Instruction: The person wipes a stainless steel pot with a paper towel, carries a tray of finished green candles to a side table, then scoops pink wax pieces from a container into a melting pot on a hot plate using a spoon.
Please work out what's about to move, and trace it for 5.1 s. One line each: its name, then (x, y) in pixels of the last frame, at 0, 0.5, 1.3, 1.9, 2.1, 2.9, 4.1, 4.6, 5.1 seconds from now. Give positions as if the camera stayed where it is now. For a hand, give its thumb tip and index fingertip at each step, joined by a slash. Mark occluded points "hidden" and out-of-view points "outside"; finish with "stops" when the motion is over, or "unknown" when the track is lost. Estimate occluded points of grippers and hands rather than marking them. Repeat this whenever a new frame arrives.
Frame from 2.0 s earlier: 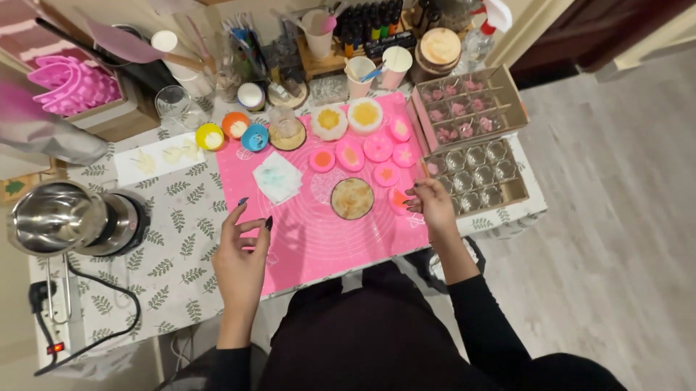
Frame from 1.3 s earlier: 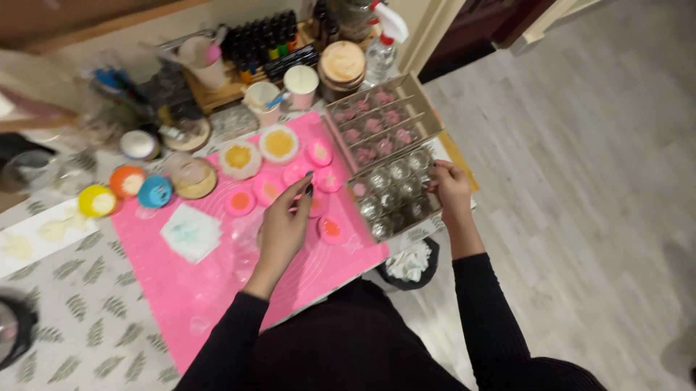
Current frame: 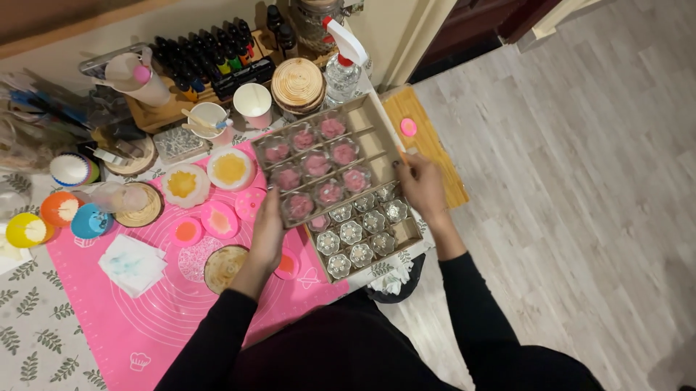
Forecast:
cardboard tray of glass cups with pink wax: (328, 159) (163, 270) (95, 378) (106, 345) (77, 352) (100, 296) (78, 311) (88, 303) (88, 303)
blue-stained white paper towel: (133, 264) (133, 264) (133, 264) (133, 264) (119, 265) (189, 328) (209, 315) stops
small scalloped glass cup: (303, 139) (131, 250) (53, 378) (67, 332) (37, 338) (65, 280) (37, 300) (45, 294) (45, 294)
small scalloped glass cup: (332, 128) (167, 225) (82, 337) (110, 304) (89, 310) (116, 257) (101, 270) (114, 261) (114, 261)
left hand: (276, 188)/(292, 184) (93, 332)/(120, 316) outside outside outside outside/(5, 344) outside outside (3, 338)/outside
right hand: (400, 163)/(397, 164) (289, 254)/(280, 239) (339, 188)/(335, 185) (161, 283)/(170, 269) (113, 268)/(120, 237) (171, 328)/(175, 326) (45, 332)/(45, 316) (177, 311)/(187, 302) (204, 172)/(216, 162)

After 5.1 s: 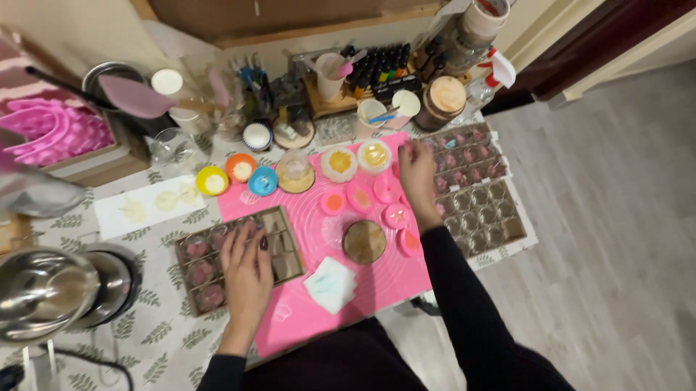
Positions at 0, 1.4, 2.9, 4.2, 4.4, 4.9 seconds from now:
metal spoon: hidden (361, 156) (79, 316) outside outside (30, 356)
small scalloped glass cup: (220, 238) (236, 223) outside outside outside outside
left hand: (264, 252)/(261, 231) (247, 230)/(205, 204) outside outside outside outside
right hand: (403, 148)/(408, 142) (394, 160)/(390, 163) (122, 295)/(113, 302) outside outside (70, 314)/(59, 325)

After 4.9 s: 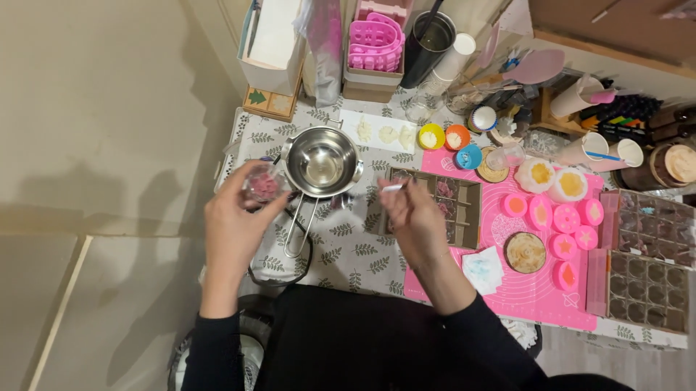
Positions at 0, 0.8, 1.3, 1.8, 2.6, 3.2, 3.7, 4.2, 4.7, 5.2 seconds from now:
metal spoon: (370, 194) (328, 142) (333, 145) (329, 135) (344, 148) (360, 147) (381, 156) (382, 151) (384, 146) (386, 141)
small scalloped glass cup: (263, 186) (303, 157) (309, 160) (300, 148) (300, 139) (296, 153) (302, 170) (316, 207) (299, 212) (281, 202)
small pink wax piece: hidden hidden hidden (351, 241) (351, 241) (351, 241) (351, 241) (359, 264) (341, 222) (315, 163)
left hand: (285, 194)/(262, 164) (313, 175)/(307, 137) (320, 177)/(319, 143) (312, 168)/(315, 138) (292, 152)/(294, 115) (302, 168)/(287, 134) (315, 189)/(303, 154) (327, 224)/(314, 185) (313, 230)/(297, 193) (296, 217)/(276, 184)
right hand: (414, 181)/(402, 184) (354, 140)/(344, 137) (357, 127)/(344, 136) (353, 117)/(340, 126) (361, 146)/(351, 144) (396, 151)/(381, 147) (430, 161)/(411, 157) (355, 270)/(356, 258) (355, 244)/(357, 234) (383, 147)/(378, 146)

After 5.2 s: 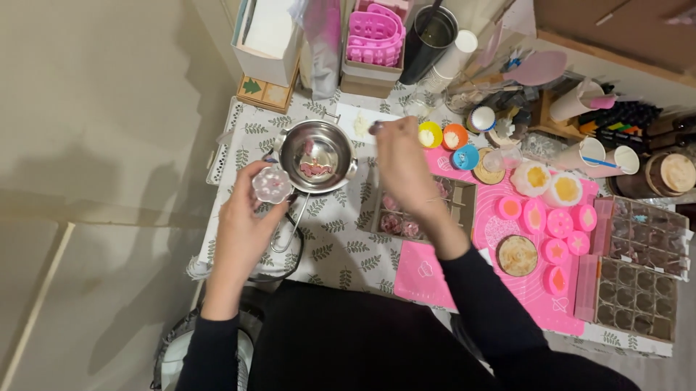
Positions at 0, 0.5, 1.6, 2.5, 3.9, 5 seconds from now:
metal spoon: (381, 127) (413, 142) (314, 167) (327, 159) (448, 186) (345, 189)
small scalloped glass cup: (271, 185) (289, 166) (289, 147) (285, 150) (412, 178) (213, 179)
left hand: (285, 201)/(267, 165) (301, 182)/(287, 139) (306, 148)/(274, 120) (298, 167)/(281, 126) (427, 189)/(421, 152) (240, 176)/(193, 160)
right hand: (377, 132)/(373, 133) (431, 112)/(399, 128) (326, 175)/(316, 163) (359, 148)/(339, 154) (465, 199)/(457, 195) (350, 202)/(346, 186)

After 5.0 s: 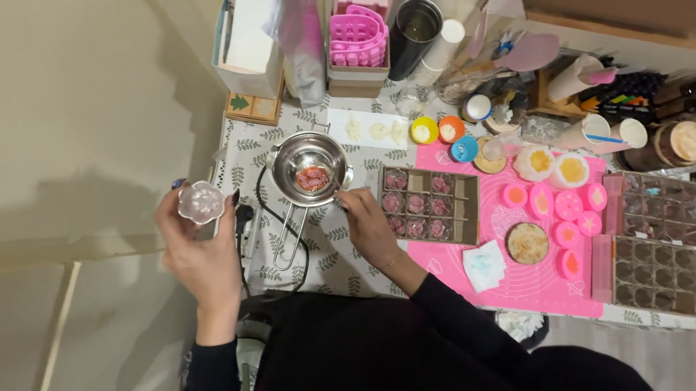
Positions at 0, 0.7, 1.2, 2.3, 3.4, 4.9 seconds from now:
metal spoon: (336, 197) (450, 190) (527, 242) (540, 221) (454, 173) (306, 145)
small scalloped glass cup: (201, 203) (352, 214) (468, 195) (463, 187) stops
small scalloped glass cup: (440, 184) (440, 184) (440, 184) (440, 184) (379, 167) (287, 145)
left hand: (227, 197)/(178, 188) (379, 230)/(366, 192) (480, 214)/(487, 184) (460, 193)/(444, 157) (405, 180)/(389, 144) (295, 160)/(282, 120)
right hand: (343, 208)/(336, 194) (482, 211)/(466, 199) (560, 268)/(543, 256) (576, 238)/(559, 231) (495, 183)/(473, 176) (330, 158)/(323, 149)

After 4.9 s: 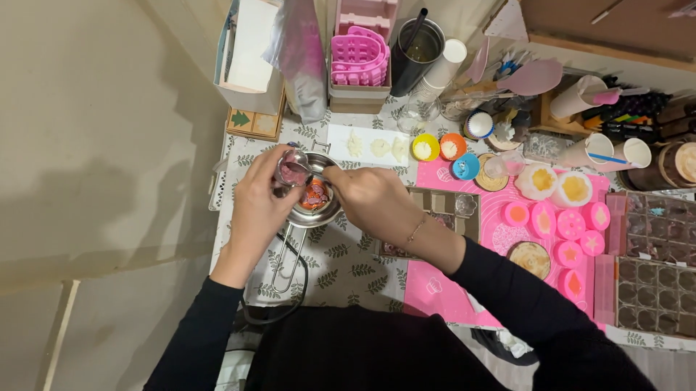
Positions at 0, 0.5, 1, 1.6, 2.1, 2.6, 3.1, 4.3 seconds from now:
small scalloped glass cup: (293, 169) (298, 183) (301, 182) (302, 185) (302, 178) (298, 173) (307, 180) (305, 176)
left hand: (301, 186)/(288, 148) (309, 194)/(301, 159) (303, 193)/(305, 157) (297, 193)/(302, 163) (306, 191)/(301, 158) (303, 187)/(294, 154) (303, 195)/(305, 159) (297, 187)/(301, 155)
right hand: (337, 186)/(330, 177) (336, 183)/(328, 178) (340, 175)/(329, 173) (339, 186)/(333, 175) (334, 182)/(328, 173) (336, 185)/(336, 180) (335, 182)/(330, 175) (351, 195)/(333, 180)

